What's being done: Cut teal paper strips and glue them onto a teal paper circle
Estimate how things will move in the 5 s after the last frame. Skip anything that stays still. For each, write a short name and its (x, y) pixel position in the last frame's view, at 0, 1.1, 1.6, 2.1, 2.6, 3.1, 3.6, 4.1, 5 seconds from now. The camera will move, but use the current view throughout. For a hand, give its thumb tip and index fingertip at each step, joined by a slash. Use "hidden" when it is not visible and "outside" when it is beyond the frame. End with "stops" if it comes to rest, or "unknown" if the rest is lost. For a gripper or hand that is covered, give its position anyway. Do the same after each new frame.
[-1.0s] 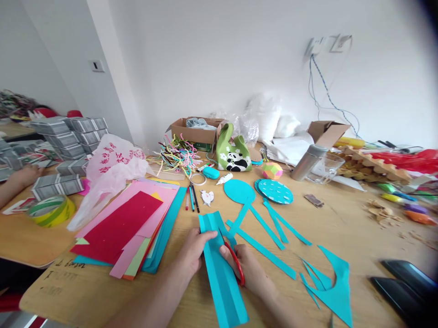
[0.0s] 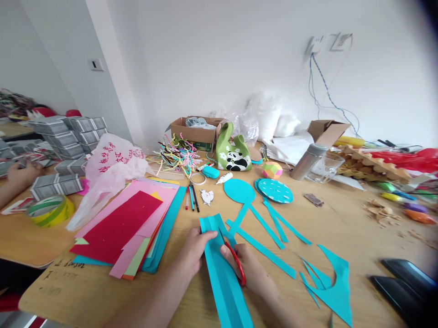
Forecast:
red-handled scissors: (233, 254) (233, 254) (233, 254) (233, 253) (235, 253) (238, 249) (251, 240) (259, 241) (253, 244)
creased teal paper sheet: (222, 273) (223, 277) (223, 278) (224, 280) (224, 281) (224, 275) (198, 206) (220, 217) (236, 220)
left hand: (220, 233)/(221, 231) (220, 232)/(220, 229) (222, 235)/(223, 230) (224, 237)/(225, 231) (225, 237)/(226, 232) (220, 228)/(220, 225) (179, 200)/(181, 192) (196, 207)/(198, 198) (227, 243)/(238, 243)
right hand: (216, 249)/(235, 264) (216, 249)/(236, 265) (216, 249)/(237, 263) (217, 246)/(234, 262) (222, 240)/(232, 267) (225, 237)/(233, 264) (245, 222)/(236, 231) (245, 226)/(243, 229) (236, 234)/(235, 230)

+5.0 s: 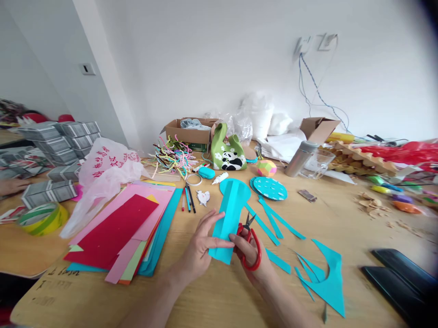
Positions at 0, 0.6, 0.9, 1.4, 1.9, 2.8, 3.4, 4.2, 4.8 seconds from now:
red-handled scissors: (247, 241) (237, 244) (237, 241) (229, 255) stops
creased teal paper sheet: (229, 219) (216, 215) (215, 214) (196, 204) (197, 205) (199, 206) (202, 208) (205, 212) (206, 214)
left hand: (221, 242)/(231, 242) (218, 230)/(217, 232) (218, 230)/(216, 233) (200, 214)/(202, 210) (202, 215)/(202, 211) (204, 217)/(205, 212) (210, 221)/(210, 216) (211, 224)/(206, 213) (212, 223)/(207, 213)
right hand: (230, 233)/(229, 229) (218, 245)/(227, 246) (219, 237)/(228, 244) (212, 246)/(221, 264) (211, 248)/(221, 271) (209, 248)/(224, 270) (210, 246)/(225, 269) (210, 245)/(223, 266) (210, 247)/(223, 265)

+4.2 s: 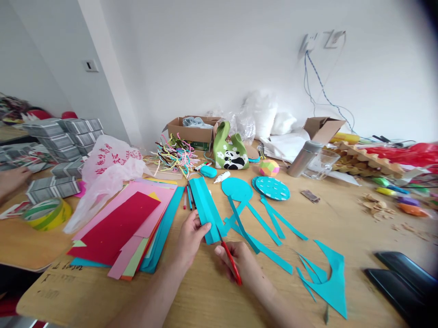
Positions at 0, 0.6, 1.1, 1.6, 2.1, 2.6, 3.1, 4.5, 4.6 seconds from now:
creased teal paper sheet: (207, 210) (208, 213) (205, 216) (206, 218) (206, 217) (206, 217) (209, 219) (210, 227) (211, 228)
right hand: (212, 244)/(225, 265) (212, 246)/(225, 264) (211, 247)/(222, 269) (213, 245)/(221, 269) (213, 247)/(222, 269) (215, 244)/(221, 267) (216, 242)/(221, 268) (215, 243)/(224, 276) (215, 243)/(224, 274)

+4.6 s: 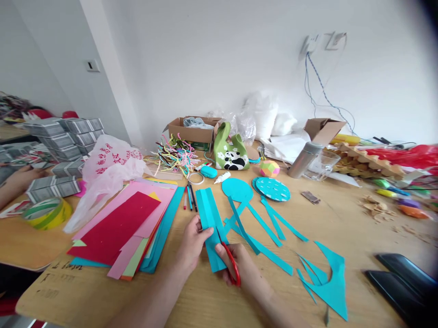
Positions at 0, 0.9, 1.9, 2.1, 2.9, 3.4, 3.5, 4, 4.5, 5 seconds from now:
creased teal paper sheet: (211, 229) (213, 232) (213, 241) (214, 242) (216, 245) (213, 252) (213, 252) (214, 253) (216, 255) (216, 258)
right hand: (215, 243)/(224, 275) (216, 242)/(225, 273) (209, 248)/(227, 266) stops

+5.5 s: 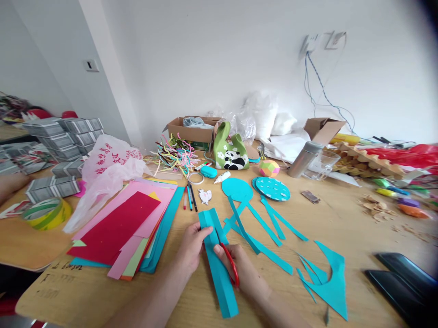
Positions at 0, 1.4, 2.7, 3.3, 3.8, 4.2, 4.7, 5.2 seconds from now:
creased teal paper sheet: (216, 261) (219, 269) (219, 273) (220, 275) (220, 277) stops
left hand: (216, 227)/(216, 228) (216, 227)/(216, 229) (218, 231)/(217, 232) (220, 232)/(219, 232) (218, 231)/(219, 232) (220, 233)/(220, 233) (220, 234)/(219, 236) (221, 236)/(221, 237)

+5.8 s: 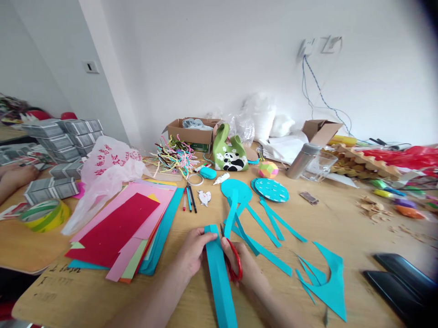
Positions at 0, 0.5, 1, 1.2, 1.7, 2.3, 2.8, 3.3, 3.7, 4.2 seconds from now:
red-handled scissors: (233, 253) (233, 253) (248, 237) (247, 237) (249, 238) (231, 254) (235, 250) (227, 261) stops
creased teal paper sheet: (220, 279) (207, 232) (204, 236) (202, 245) (208, 268) (204, 227) (198, 212) (193, 210) (194, 211) (196, 212)
left hand: (220, 234)/(219, 237) (185, 204)/(185, 203) (186, 210)/(193, 225) (195, 213)/(201, 233) (211, 272)/(225, 271) (206, 223)/(207, 215) (209, 220)/(208, 223) (202, 216)/(201, 218) (204, 217)/(203, 221) (204, 217)/(203, 222)
right hand: (220, 237)/(226, 268) (226, 231)/(219, 261) (234, 236)/(232, 229) (234, 236)/(232, 229) (234, 230)/(234, 229) (212, 253)/(219, 252) (221, 237)/(223, 258) (210, 253)/(222, 276) stops

